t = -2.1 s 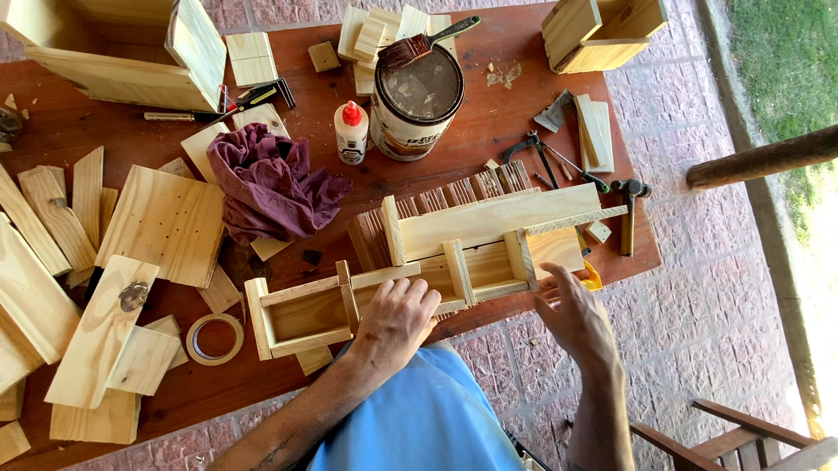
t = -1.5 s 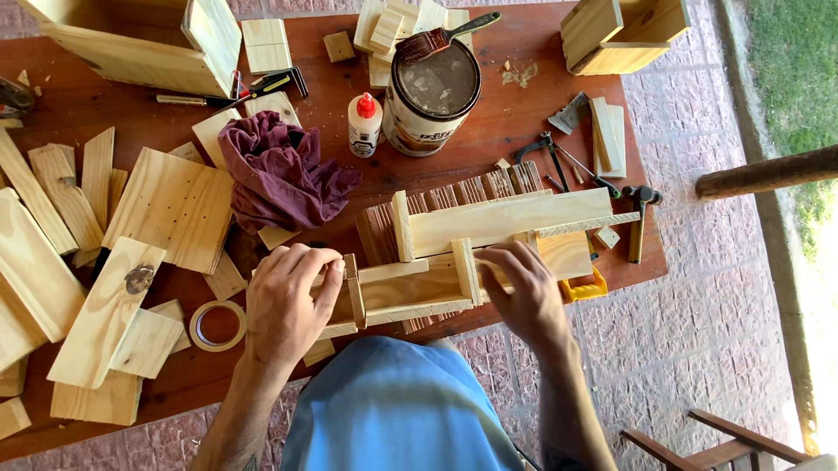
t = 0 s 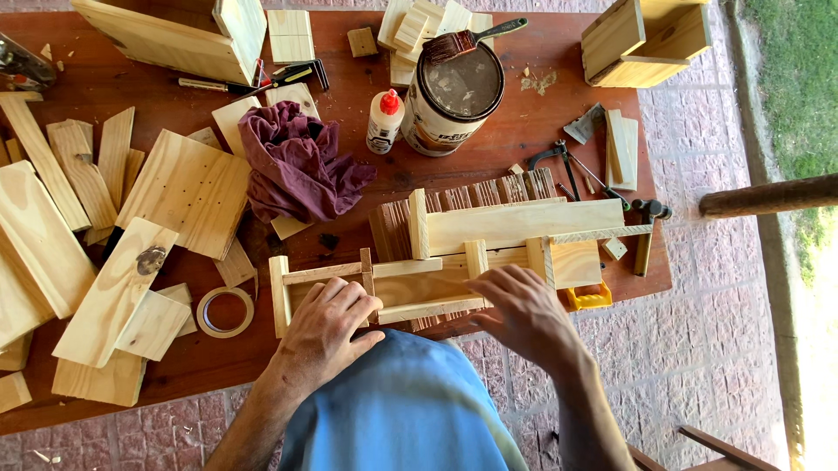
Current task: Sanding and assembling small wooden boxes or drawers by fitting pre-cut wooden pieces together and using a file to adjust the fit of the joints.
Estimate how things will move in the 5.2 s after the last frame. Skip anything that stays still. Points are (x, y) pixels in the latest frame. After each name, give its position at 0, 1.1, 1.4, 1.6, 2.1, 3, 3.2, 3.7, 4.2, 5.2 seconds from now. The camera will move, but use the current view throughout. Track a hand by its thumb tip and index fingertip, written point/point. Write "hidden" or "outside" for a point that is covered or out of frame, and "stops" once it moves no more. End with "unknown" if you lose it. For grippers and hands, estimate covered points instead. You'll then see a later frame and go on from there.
small rectangular pine block: (419, 224) (419, 224) (419, 224) (419, 224) (419, 224) (419, 224) (419, 224) (419, 224) (419, 224) (445, 203)
left hand: (380, 337)/(372, 312) (371, 299)/(369, 298) (386, 340)/(377, 315) (377, 328)/(373, 313) (381, 283)/(375, 282) (373, 289)/(383, 283) (371, 289)/(394, 283) (446, 283)/(453, 275) (432, 296)/(431, 285) (383, 238)/(393, 229)
right hand: (472, 321)/(467, 286) (484, 296)/(488, 281) (466, 316)/(469, 300) (467, 312)/(469, 300) (481, 254)/(482, 252) (603, 291)/(600, 285) (619, 274)/(617, 270) (602, 227)/(605, 227) (487, 222)/(486, 217) (459, 209)/(463, 199)

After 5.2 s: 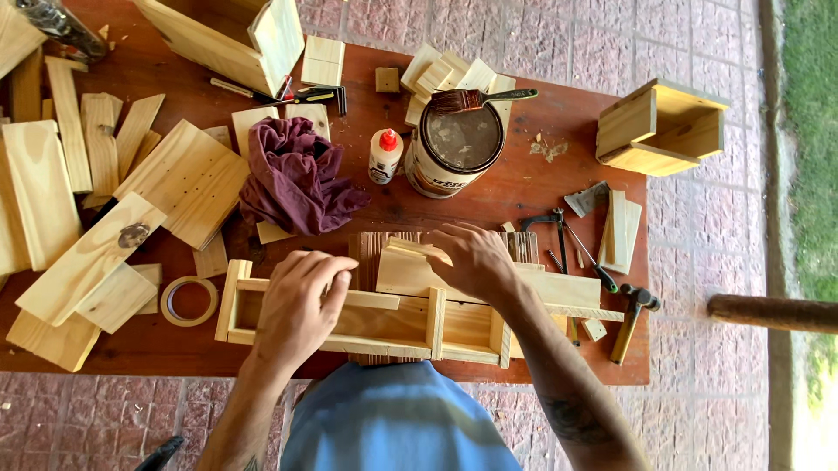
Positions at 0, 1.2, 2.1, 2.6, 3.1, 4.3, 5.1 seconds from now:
small rectangular pine block: (416, 250) (410, 252) (410, 251) (410, 252) (411, 246) (395, 265) (394, 267)
left hand: (341, 271)/(353, 265) (376, 253)/(387, 240) (368, 248)/(378, 251) (366, 258)/(377, 251) (381, 264)/(384, 265) (344, 281)/(350, 277) (359, 305)/(362, 294)
right hand: (429, 259)/(435, 250) (420, 260)/(417, 247) (432, 263)/(428, 251) (433, 262)/(428, 252) (430, 238)/(423, 226) (420, 245)/(394, 244) (417, 251)/(393, 246)

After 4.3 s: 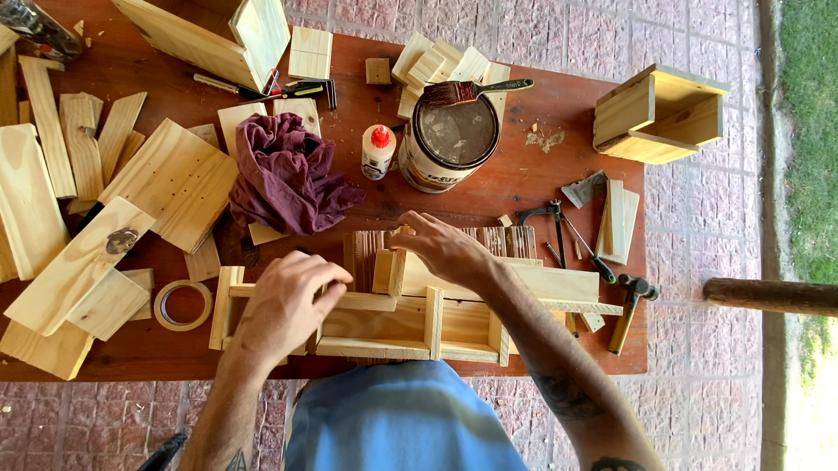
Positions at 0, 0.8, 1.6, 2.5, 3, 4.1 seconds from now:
small rectangular pine block: (390, 268) (389, 270) (389, 270) (394, 268) (426, 260) (413, 291)
left hand: (339, 287)/(345, 283) (355, 311)/(357, 299) (355, 310)/(357, 299) (356, 310)/(358, 299) (373, 286)/(377, 266) (411, 296)/(423, 269)
right hand: (415, 246)/(389, 247) (413, 253)/(388, 249) (409, 252)/(392, 248) (422, 244)/(399, 245) (447, 265)/(440, 252) (414, 304)/(418, 283)

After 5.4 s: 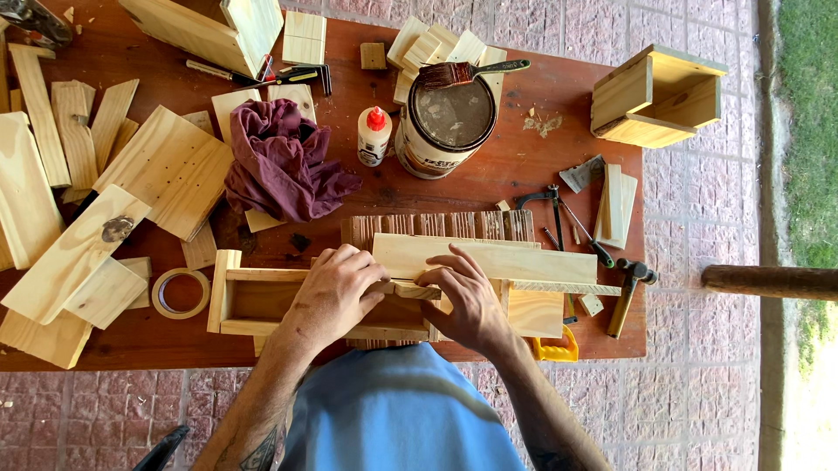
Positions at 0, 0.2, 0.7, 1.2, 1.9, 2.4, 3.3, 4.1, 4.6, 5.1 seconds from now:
left hand: (381, 297)/(379, 283) (386, 297)/(382, 284) (390, 301)/(391, 282) (409, 298)/(411, 284) (419, 290)/(430, 261) (384, 298)/(387, 282) (391, 297)/(394, 284) (300, 260)/(310, 253) (366, 294)/(368, 286) (367, 302)/(371, 286)
right hand: (423, 299)/(422, 285) (420, 298)/(422, 283) (419, 296)/(420, 279) (438, 300)/(441, 280) (427, 294)/(432, 277) (423, 294)/(427, 281) (417, 299)/(423, 288) (456, 306)/(449, 285) (433, 362)/(433, 266) (437, 351)/(431, 264)

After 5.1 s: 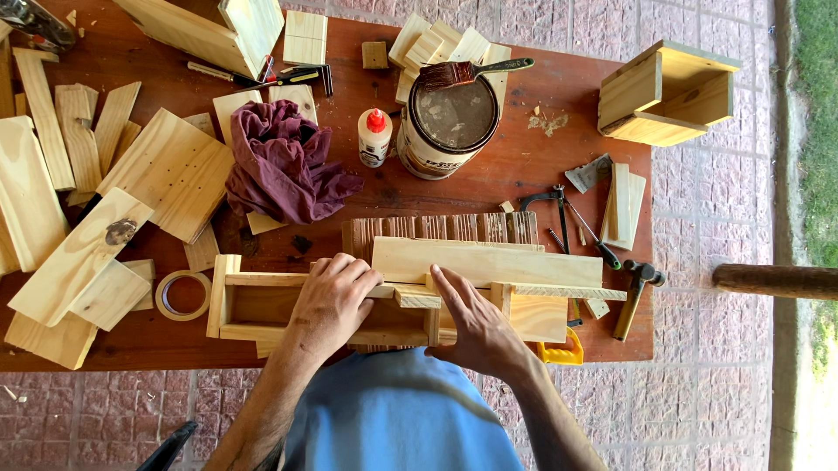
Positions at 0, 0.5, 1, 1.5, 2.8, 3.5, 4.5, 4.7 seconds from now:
left hand: (368, 304)/(372, 287) (370, 301)/(373, 287) (375, 300)/(376, 285) (376, 308)/(377, 286) (331, 265)/(338, 265) (270, 257)/(260, 247) (338, 240)/(333, 246) (317, 236)/(326, 255)
right hand: (438, 354)/(432, 266) (435, 363)/(432, 265) (422, 301)/(425, 290) (423, 302)/(423, 288) (425, 316)/(427, 292) (480, 272)/(489, 265) (478, 258)/(471, 271) (485, 259)/(474, 275)

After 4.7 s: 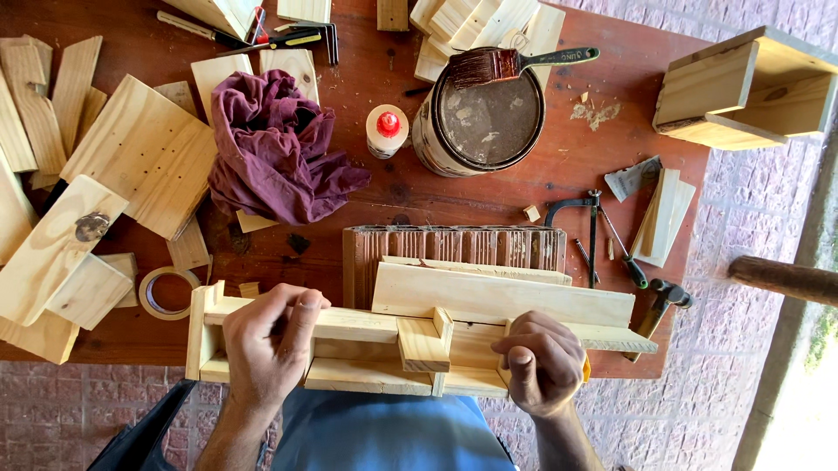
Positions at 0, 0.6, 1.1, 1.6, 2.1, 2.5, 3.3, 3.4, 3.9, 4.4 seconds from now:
thin flat pine offcut: (249, 290) (249, 290) (249, 290) (249, 290) (249, 290) (249, 290) (250, 295) (234, 315) (151, 358) (219, 368)
left hand: (315, 297)/(325, 307) (303, 375)/(318, 379) (296, 437)/(319, 434) (218, 433)/(255, 437) (81, 383)/(127, 396) (137, 303)/(154, 301) (265, 333)/(258, 311) (258, 346)/(241, 303) (142, 343)/(162, 318) (230, 331)/(231, 302)
right hand: (517, 354)/(499, 351) (565, 462)/(535, 440) outside outside (450, 449)/(454, 447) outside (340, 449)/(365, 469) (337, 454)/outside outside outside

